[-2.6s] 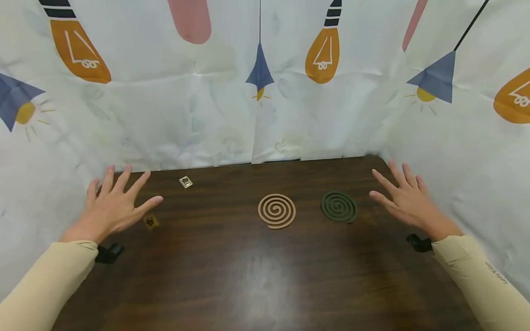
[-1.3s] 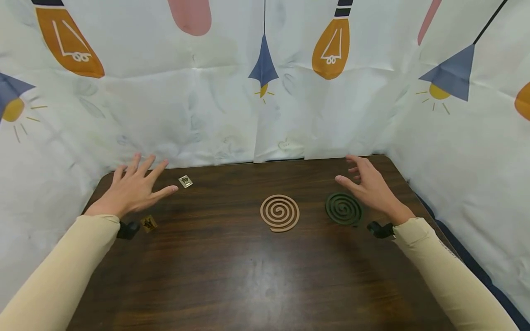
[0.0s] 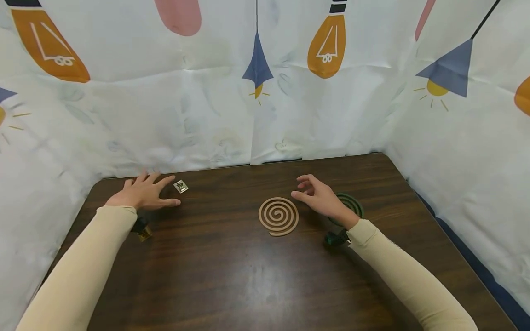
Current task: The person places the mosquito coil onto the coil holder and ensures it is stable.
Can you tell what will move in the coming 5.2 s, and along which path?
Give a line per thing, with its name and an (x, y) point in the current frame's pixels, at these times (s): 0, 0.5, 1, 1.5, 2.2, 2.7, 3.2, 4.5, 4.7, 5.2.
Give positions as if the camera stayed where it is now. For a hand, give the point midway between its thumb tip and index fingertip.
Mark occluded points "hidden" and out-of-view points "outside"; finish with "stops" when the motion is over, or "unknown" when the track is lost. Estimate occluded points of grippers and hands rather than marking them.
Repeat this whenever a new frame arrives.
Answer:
silver metal coil holder: (181, 186) (181, 186) (183, 186) (187, 185) (188, 189) (192, 192) (197, 196) (220, 207) (225, 210) (231, 214)
left hand: (166, 190) (166, 194) (169, 195) (177, 195) (178, 196) (183, 200) (188, 204) (211, 216) (216, 219) (223, 223)
right hand: (287, 187) (281, 195) (280, 201) (278, 207) (277, 212) (277, 213) (279, 213) (281, 208) (281, 206) (279, 204)

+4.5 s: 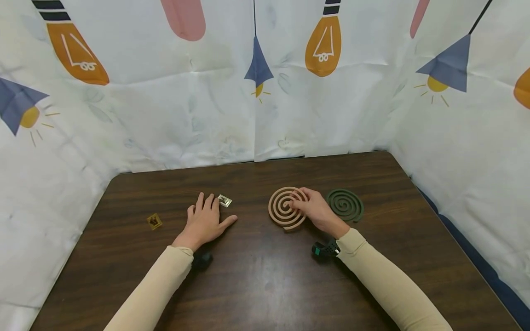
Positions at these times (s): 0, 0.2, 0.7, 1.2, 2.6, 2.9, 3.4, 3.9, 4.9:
tan mosquito coil: (287, 207) (287, 205) (285, 203) (279, 205) (270, 210) (270, 211) (269, 213) (265, 218) (257, 225)
silver metal coil holder: (224, 200) (229, 203) (235, 207) (237, 211) (243, 222) (243, 224) (244, 225) (243, 228) (245, 232)
left hand: (216, 208) (220, 211) (226, 215) (230, 221) (235, 235) (235, 238) (234, 237) (233, 241) (235, 244)
right hand: (281, 201) (281, 200) (279, 197) (274, 198) (264, 204) (264, 205) (264, 207) (260, 210) (252, 218)

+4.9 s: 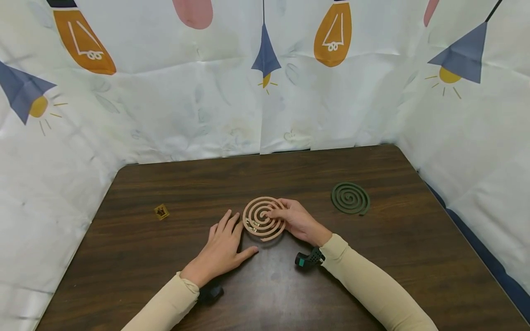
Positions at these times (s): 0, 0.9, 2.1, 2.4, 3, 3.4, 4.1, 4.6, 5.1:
right hand: (258, 210) (253, 213) (247, 217) stops

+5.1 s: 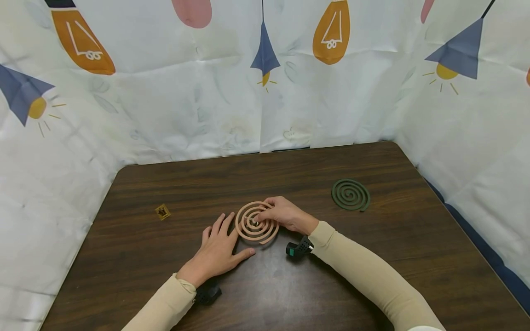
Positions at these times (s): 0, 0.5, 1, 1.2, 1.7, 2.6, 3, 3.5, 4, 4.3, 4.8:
left hand: (239, 237) (240, 241) (238, 243) (239, 243) (238, 246) stops
right hand: (247, 218) (248, 220) (248, 221) (249, 221) (250, 223) (251, 222) (257, 217) (262, 214) (270, 212) (274, 210) (284, 207)

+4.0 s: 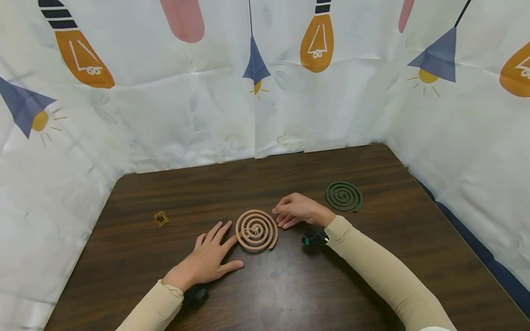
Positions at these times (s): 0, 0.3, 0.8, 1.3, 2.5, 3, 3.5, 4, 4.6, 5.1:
right hand: (265, 214) (269, 212) (278, 209) (293, 201) (325, 185) (339, 177) (346, 178) (349, 180) (346, 186) (343, 189)

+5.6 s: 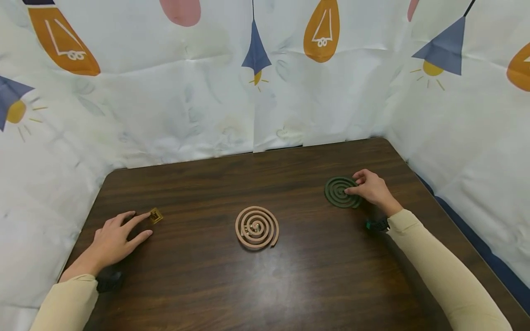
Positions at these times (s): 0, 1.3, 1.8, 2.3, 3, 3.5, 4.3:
green mosquito coil: (343, 192) (341, 194) (340, 192) (338, 190) (339, 189) (336, 187) (328, 184)
gold metal coil holder: (156, 216) (166, 212) (171, 210) (176, 207) (176, 207) (182, 204) (198, 198)
left hand: (138, 224) (151, 222) (157, 219) (161, 215) (163, 213) (170, 211) (187, 204)
right hand: (343, 185) (341, 187) (338, 188) (337, 185) (336, 184) (332, 182) (323, 179)

